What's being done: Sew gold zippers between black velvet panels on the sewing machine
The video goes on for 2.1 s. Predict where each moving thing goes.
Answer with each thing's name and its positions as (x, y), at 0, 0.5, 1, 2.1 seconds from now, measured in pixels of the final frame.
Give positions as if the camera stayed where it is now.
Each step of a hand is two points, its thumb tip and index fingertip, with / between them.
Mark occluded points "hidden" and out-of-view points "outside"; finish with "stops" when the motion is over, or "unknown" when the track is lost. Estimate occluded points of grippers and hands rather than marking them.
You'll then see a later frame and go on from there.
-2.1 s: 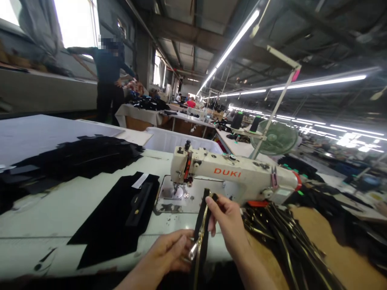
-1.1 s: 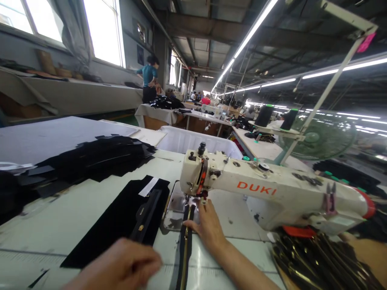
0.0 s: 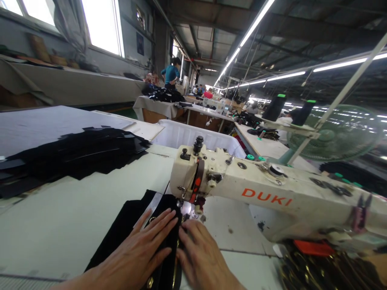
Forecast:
gold zipper on black tape: (178, 258) (177, 256) (178, 250) (180, 242)
black velvet panel with white label: (139, 242) (143, 239) (144, 237) (147, 229)
left hand: (168, 251)/(180, 221) (167, 249)/(181, 222) (163, 250)/(180, 221) (165, 238)/(183, 211)
right hand: (178, 252)/(176, 230) (178, 250)/(177, 230) (186, 237)/(179, 220) (186, 232)/(182, 212)

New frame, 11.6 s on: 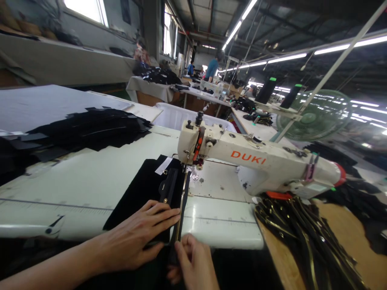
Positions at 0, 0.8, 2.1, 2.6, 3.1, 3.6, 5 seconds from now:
gold zipper on black tape: (181, 211) (183, 198) (186, 181) (185, 181) (183, 191) (182, 193) (184, 178)
black velvet panel with white label: (148, 197) (152, 188) hidden (154, 172) (153, 180) (156, 174) (160, 157)
left hand: (156, 238)/(182, 219) (168, 211)/(183, 211) unknown
right hand: (178, 237)/(178, 256) (196, 192)/(181, 179) (195, 173)/(191, 170) (194, 173)/(190, 169) unknown

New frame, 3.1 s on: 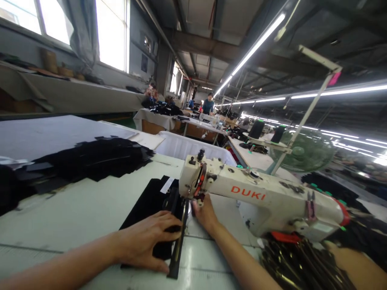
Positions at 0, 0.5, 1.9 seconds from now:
gold zipper on black tape: (181, 232) (180, 232) (182, 213)
black velvet panel with white label: (151, 219) (153, 212) (159, 191)
left hand: (168, 276)/(188, 239) (159, 267)/(183, 230) (168, 235)/(182, 213)

